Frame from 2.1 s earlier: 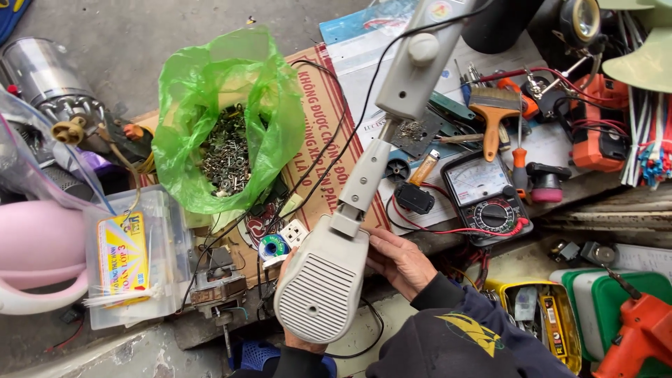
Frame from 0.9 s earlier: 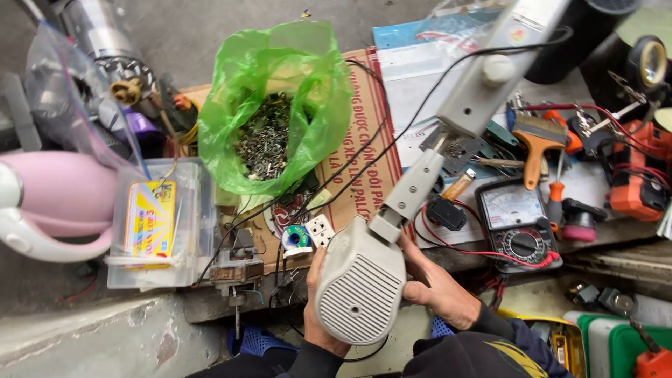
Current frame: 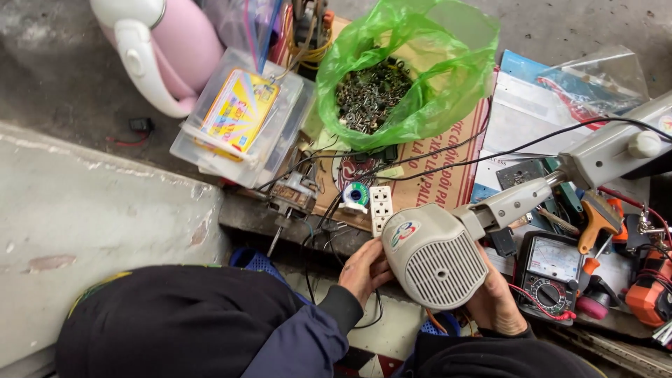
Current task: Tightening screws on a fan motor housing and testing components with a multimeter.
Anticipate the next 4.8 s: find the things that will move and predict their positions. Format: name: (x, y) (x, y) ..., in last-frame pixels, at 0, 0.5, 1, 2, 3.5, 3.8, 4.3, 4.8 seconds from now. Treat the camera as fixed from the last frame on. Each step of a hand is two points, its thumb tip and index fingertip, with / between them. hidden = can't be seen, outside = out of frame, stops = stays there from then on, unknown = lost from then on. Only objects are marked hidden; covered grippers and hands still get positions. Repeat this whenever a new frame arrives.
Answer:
grey fan motor housing on stand arm: (434, 257) (431, 240) (420, 231) (418, 238) (423, 244) stops
black headlamp with orange rim: (502, 242) (502, 242) (502, 242) (502, 242) (611, 297) (514, 346) (501, 355) (498, 354)
left hand: (375, 244)/(388, 237) (375, 229)/(392, 221) (377, 223)/(393, 220) (381, 238)/(377, 224) (406, 274)/(379, 219) stops
right hand: (483, 281)/(459, 234) (519, 248)/(529, 213) (380, 251)/(450, 197) (405, 250)/(460, 215) (587, 312)/(659, 260) (476, 357)/(542, 297) (464, 366)/(533, 319) (464, 369)/(535, 323)

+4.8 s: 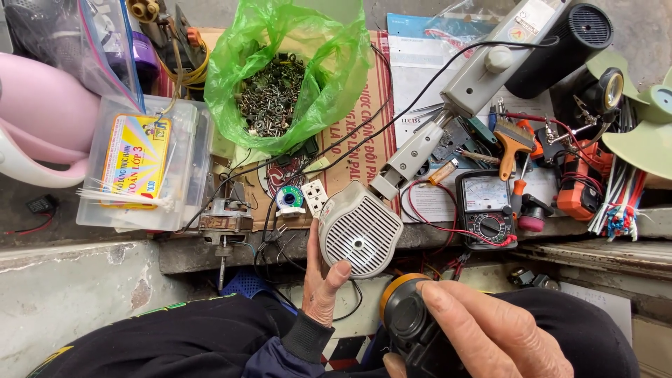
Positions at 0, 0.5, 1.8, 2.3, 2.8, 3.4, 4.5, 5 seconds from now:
black headlamp with orange rim: (418, 323) (419, 326) hidden hidden hidden (581, 207) (452, 196) (455, 201)
left hand: (345, 267)/(316, 221) (346, 268)/(317, 221) (339, 271)/(311, 223) (342, 275)/(313, 223) (346, 270)/(315, 220) (344, 263)/(314, 219) (347, 266)/(317, 221) (368, 276)/(323, 226)
right hand: (390, 350)/(426, 293) (415, 354)/(429, 310) unknown

